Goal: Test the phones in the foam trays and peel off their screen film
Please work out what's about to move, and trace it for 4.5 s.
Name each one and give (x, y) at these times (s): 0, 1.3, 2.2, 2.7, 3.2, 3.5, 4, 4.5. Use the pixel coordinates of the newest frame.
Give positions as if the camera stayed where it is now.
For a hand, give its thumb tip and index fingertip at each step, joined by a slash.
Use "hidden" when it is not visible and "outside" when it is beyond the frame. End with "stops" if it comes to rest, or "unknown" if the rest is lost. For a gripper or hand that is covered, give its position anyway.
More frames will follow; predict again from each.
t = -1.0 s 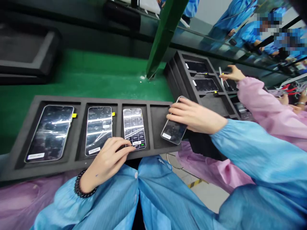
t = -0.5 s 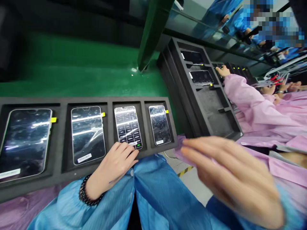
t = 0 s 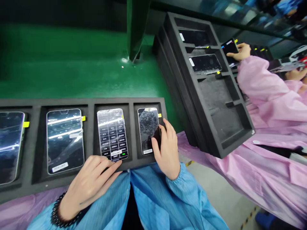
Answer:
left hand: (116, 169)/(120, 163) (94, 157)/(110, 133) (124, 140)/(126, 127) (99, 151)/(112, 133) (92, 166)/(106, 152) (91, 151)/(103, 132) (100, 157)/(108, 136) (123, 141)/(124, 131)
right hand: (153, 139)/(156, 125) (160, 135)/(154, 127) (154, 141)/(147, 133) (154, 142)/(148, 138) (154, 133)/(148, 121) (155, 134)/(151, 118) (158, 132)/(154, 119) (159, 127)/(155, 119)

